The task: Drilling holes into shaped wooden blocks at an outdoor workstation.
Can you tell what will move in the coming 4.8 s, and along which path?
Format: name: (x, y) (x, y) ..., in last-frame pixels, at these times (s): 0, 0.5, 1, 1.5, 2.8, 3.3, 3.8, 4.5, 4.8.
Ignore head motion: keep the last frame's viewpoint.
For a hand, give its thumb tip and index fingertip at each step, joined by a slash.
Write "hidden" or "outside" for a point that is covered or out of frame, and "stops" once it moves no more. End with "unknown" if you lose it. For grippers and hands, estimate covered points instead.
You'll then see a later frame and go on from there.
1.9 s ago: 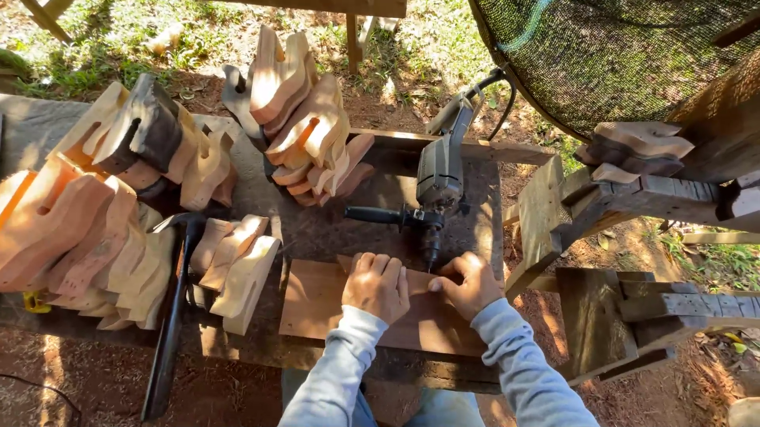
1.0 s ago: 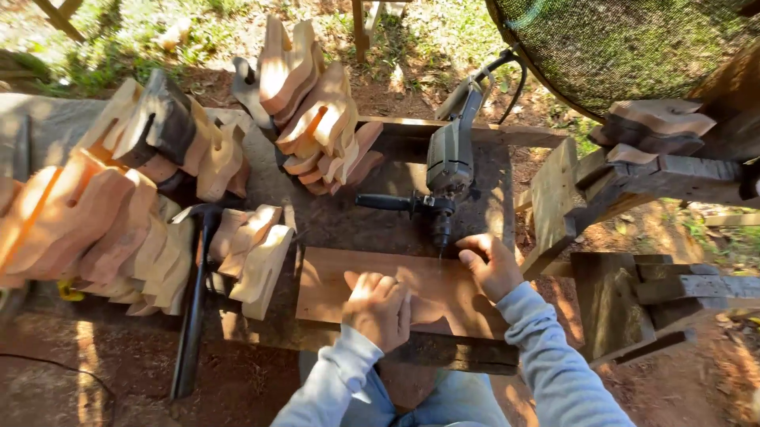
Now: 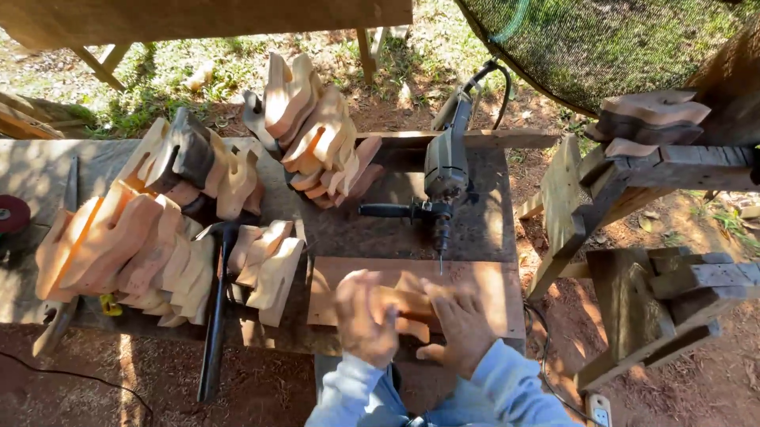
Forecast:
orange-brown shaped wooden block: (401, 304) (412, 286) (415, 284) (418, 279) (417, 277) (419, 283) (420, 265) (400, 347) (387, 355)
left hand: (394, 303)/(377, 271) (419, 280)/(411, 276) (414, 274)/(409, 269) (411, 267)/(406, 264) (406, 261)/(405, 264) (410, 271)/(407, 272) (408, 250)/(406, 255) (364, 329)/(379, 353) (357, 339)/(378, 376)
right hand: (422, 355)/(427, 292) (452, 289)/(461, 254) (441, 283)/(454, 262) (439, 275)/(451, 264) (439, 271)/(450, 264) (434, 286)/(450, 252) (448, 261)/(460, 265) (424, 363)/(432, 305) (412, 333)/(402, 336)

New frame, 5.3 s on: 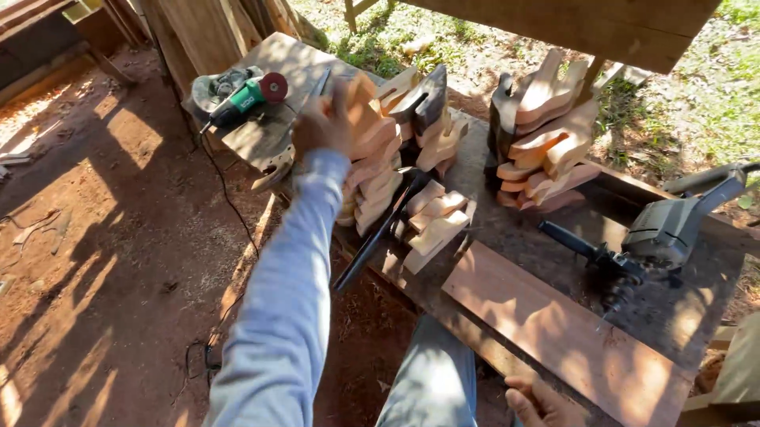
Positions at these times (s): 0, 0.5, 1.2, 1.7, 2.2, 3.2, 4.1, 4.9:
orange-brown shaped wooden block: (354, 104) (332, 100) (341, 118) stops
pale cream shaped wooden block: (437, 237) (437, 237) (442, 237) (554, 329) (568, 323) (568, 317) (565, 307) (548, 327)
left hand: (339, 86)/(341, 125) (329, 87)/(323, 84) (434, 242)/(425, 235) (536, 349)/(518, 328) (542, 349)/(575, 311) (567, 310)/(560, 297) (567, 297)/(561, 288) (536, 312)/(520, 330)
right hand: (512, 395)/(509, 386) outside/(513, 415) outside (619, 406)/(630, 392) (590, 367)/(625, 333) (579, 336)/(598, 330) (588, 330)/(606, 320) (520, 388)/(555, 342)

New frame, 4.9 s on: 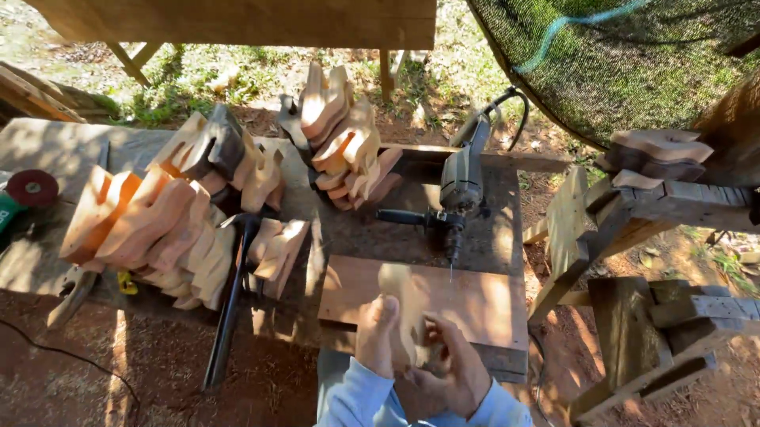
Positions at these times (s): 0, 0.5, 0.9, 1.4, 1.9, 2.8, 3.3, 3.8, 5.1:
pale cream shaped wooden block: (404, 311) (418, 292) (418, 285) (420, 279) (421, 276) (420, 275) (413, 277) (234, 275) (132, 193)
tan-brown shaped wooden block: (280, 253) (280, 253) (280, 253) (280, 253) (280, 253) (280, 253) (280, 253) (280, 253) (387, 289)
left hand: (391, 302)/(391, 323) (429, 291)/(420, 282) (429, 283)/(421, 275) (422, 275)/(420, 272) (422, 269)/(421, 267) (419, 270)/(418, 267) (422, 278)/(419, 271) (267, 269)/(257, 258) (399, 312)/(369, 277)
right hand: (411, 376)/(421, 316) (474, 295)/(481, 262) (449, 288)/(460, 268) (447, 283)/(459, 275) (450, 282)/(459, 282) (448, 283)/(459, 277) (473, 267)/(469, 259) (468, 314)/(508, 270) (476, 309)/(489, 290)

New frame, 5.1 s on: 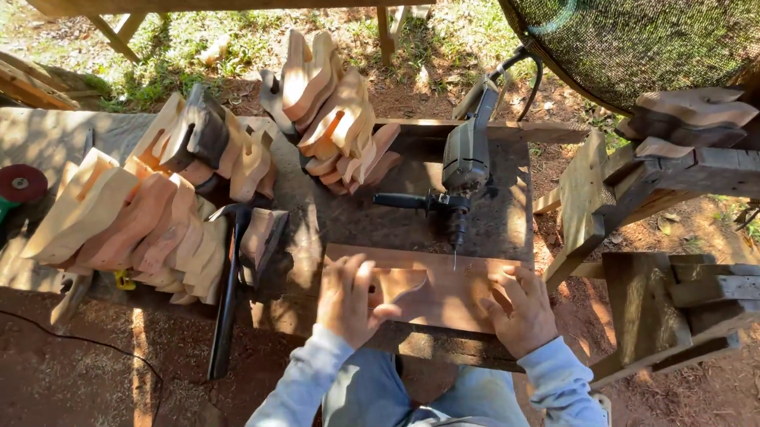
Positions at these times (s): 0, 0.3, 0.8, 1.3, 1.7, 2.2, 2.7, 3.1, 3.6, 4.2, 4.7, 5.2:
tan-brown shaped wooden block: (389, 285) (422, 287) (424, 277) (422, 275) (421, 274) (418, 280) (418, 270) (419, 268) stops
left hand: (403, 308)/(371, 270) (427, 289)/(416, 276) (418, 278)/(417, 264) (413, 276)/(413, 260) (412, 273)/(412, 257) (411, 279)/(410, 266) (411, 266)/(409, 252) (420, 265)/(416, 260) (422, 261)/(418, 258) (422, 256)/(419, 251) stops
right hand: (484, 302)/(499, 283) (461, 308)/(475, 257) (451, 289)/(468, 261) (447, 284)/(466, 264) (449, 283)/(465, 267) (445, 290)/(467, 260) (450, 274)/(465, 264) (450, 277)/(465, 262) (449, 274)/(466, 264) stops

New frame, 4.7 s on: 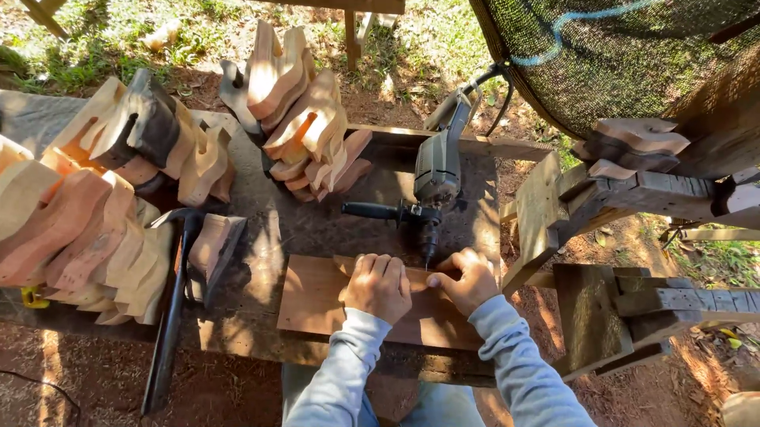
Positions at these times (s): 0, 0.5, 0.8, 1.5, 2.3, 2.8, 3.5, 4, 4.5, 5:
tan-brown shaped wooden block: (401, 276) (400, 273) (400, 276) (400, 274) (397, 332) (392, 345) (399, 293) (397, 287) (399, 284) (403, 286)
left hand: (404, 267)/(398, 264) (404, 261)/(400, 258) (403, 269)/(399, 263) (402, 261)/(398, 259) (396, 326)/(384, 324) (399, 348)/(393, 323) (405, 284)/(399, 281) (402, 280)/(397, 278) (399, 273)/(395, 271) (402, 280)/(398, 278)
right hand: (426, 280)/(441, 271) (429, 276)/(442, 273) (429, 282)/(442, 273) (431, 276)/(442, 274) (457, 327)/(465, 293) (456, 350)/(458, 327) (447, 297)/(459, 263) (428, 286)/(440, 265) stops

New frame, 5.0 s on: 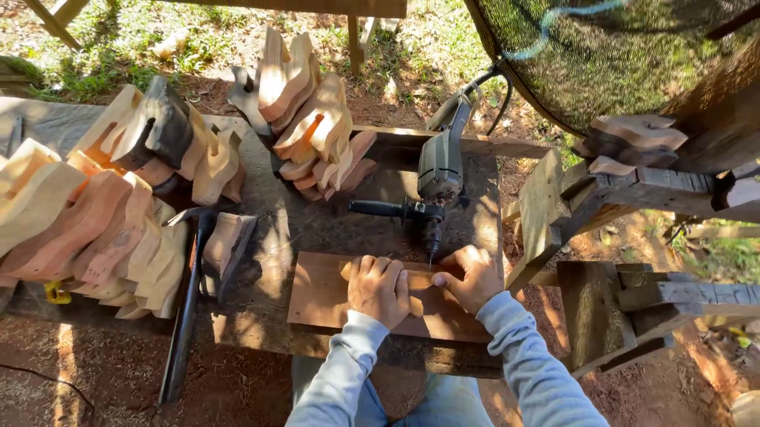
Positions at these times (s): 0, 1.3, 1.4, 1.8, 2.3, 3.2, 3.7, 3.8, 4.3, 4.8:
tan-brown shaped wooden block: (406, 280) (402, 280) (401, 291) (401, 270) (406, 268) (15, 164) outside stops
dark two-tone shaped wooden block: (228, 250) (228, 250) (228, 250) (228, 250) (228, 250) (228, 250) (228, 232) (233, 227) (297, 263) (397, 287)
left hand: (405, 272)/(401, 270) (402, 273)/(398, 272) (402, 279)/(398, 277) (401, 260)/(397, 261) (406, 261)/(401, 259) outside/(3, 167) (235, 212)/(196, 202) (255, 233)/(224, 212) (316, 287)/(297, 243) (406, 281)/(393, 279)
right hand: (431, 280)/(444, 265) (429, 281)/(442, 262) (426, 290)/(441, 261) (432, 269)/(442, 266) (447, 256)/(447, 257) (453, 283)/(467, 253) (449, 285)/(460, 252) (449, 286)/(460, 253) (442, 298)/(454, 253) (440, 286)/(448, 258)

